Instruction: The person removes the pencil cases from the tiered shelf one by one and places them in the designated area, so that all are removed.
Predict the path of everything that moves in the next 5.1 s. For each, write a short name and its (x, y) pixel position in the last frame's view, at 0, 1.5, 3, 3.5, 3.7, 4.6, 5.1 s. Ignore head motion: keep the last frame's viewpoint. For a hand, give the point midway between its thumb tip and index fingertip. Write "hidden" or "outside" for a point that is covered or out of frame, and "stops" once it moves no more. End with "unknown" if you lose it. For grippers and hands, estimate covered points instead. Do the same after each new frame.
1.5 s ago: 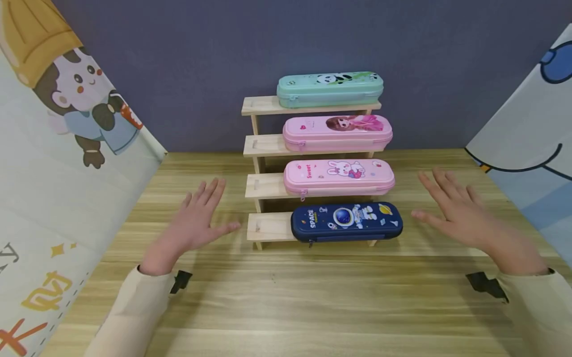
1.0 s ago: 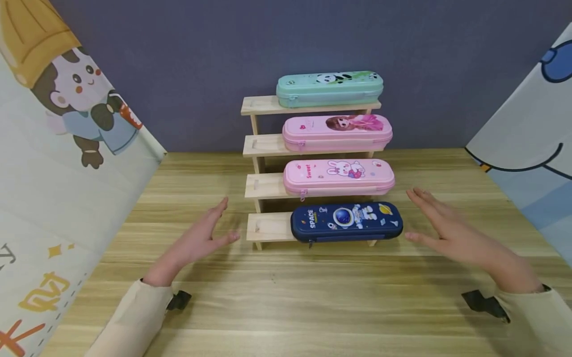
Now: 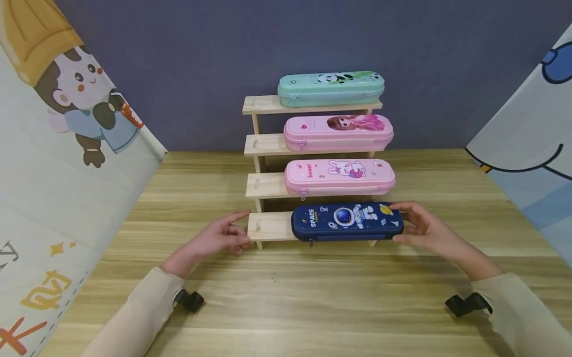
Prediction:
navy astronaut pencil case: (348, 220) (362, 218) (401, 153) (421, 130) (430, 126) (431, 144) (414, 167)
right hand: (396, 224) (420, 234) (451, 194) (457, 180) (460, 176) (450, 178) (433, 186)

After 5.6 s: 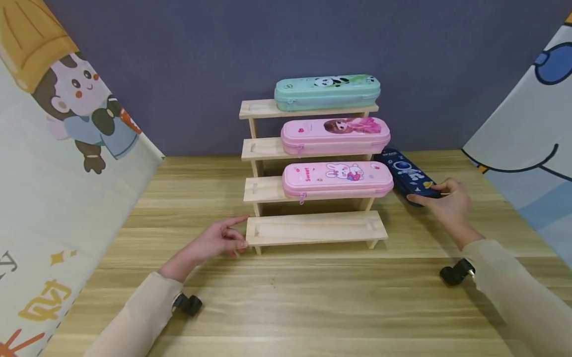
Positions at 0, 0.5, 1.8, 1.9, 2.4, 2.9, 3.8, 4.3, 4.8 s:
navy astronaut pencil case: (408, 176) (401, 178) (390, 188) stops
pink bunny pencil case: (338, 178) (338, 178) (338, 178) (338, 178) (338, 178) (338, 178) (337, 182) (339, 182) (352, 169)
right hand: (428, 193) (419, 192) (426, 186) (428, 182) (418, 173) (394, 174) (382, 191) (385, 193) (402, 186)

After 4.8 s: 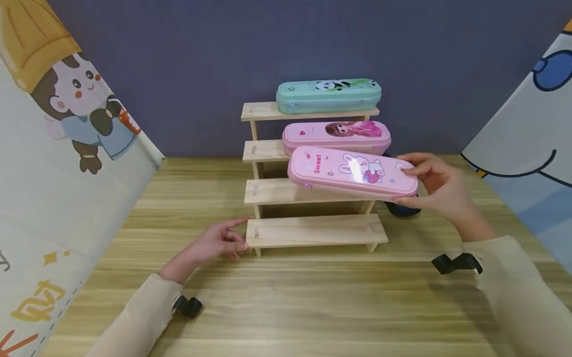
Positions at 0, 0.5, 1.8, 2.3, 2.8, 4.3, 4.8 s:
pink bunny pencil case: (353, 173) (381, 147) (450, 128) (444, 148) (436, 163) (423, 180) (429, 191)
right hand: (404, 189) (434, 174) (468, 158) (462, 172) (454, 181) (445, 194) (456, 189)

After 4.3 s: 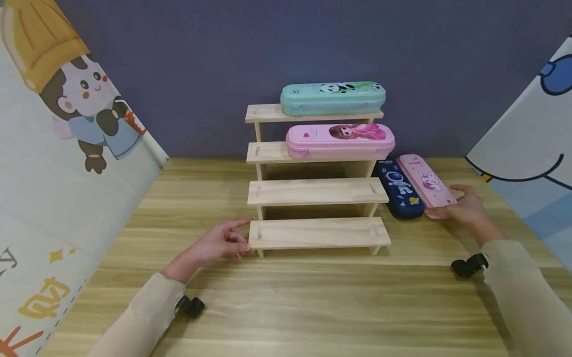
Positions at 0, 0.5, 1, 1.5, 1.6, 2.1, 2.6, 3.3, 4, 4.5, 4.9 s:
pink bunny pencil case: (427, 183) (436, 193) stops
pink princess pencil case: (341, 140) (341, 140) (341, 140) (341, 140) (341, 140) (339, 141) (339, 144) (347, 143) (380, 138) (399, 137) (415, 137)
right hand: (450, 197) (461, 192) (438, 160) (403, 137) (399, 133) (381, 140) (384, 152) (392, 155) (428, 160) (443, 161) (463, 159)

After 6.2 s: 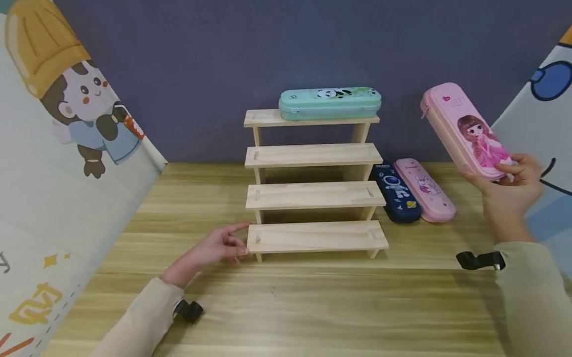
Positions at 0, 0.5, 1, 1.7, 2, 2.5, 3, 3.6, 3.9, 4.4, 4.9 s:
pink princess pencil case: (467, 132) (465, 145) (464, 165) (460, 177) (458, 182) (456, 188) stops
right hand: (490, 162) (485, 170) (486, 182) (478, 195) (477, 198) (474, 207) (481, 203) (493, 189) (483, 173) (461, 154) (433, 144)

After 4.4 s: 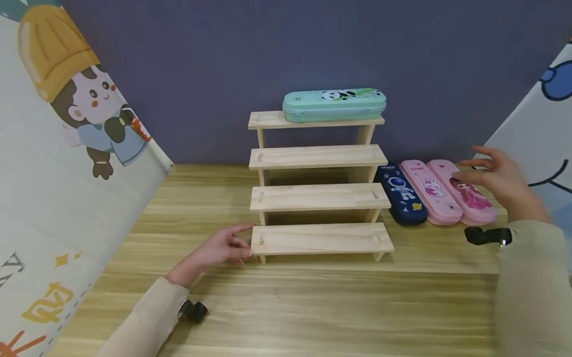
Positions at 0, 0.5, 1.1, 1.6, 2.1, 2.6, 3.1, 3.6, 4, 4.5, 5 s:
mint green panda pencil case: (334, 104) (334, 104) (334, 104) (334, 104) (334, 104) (335, 105) (334, 107) (340, 108) (353, 108) (375, 107) (403, 105)
right hand: (468, 155) (439, 145) (411, 130) (404, 111) (391, 91) (377, 95) (375, 107) (381, 114) (395, 116) (418, 119) (443, 127)

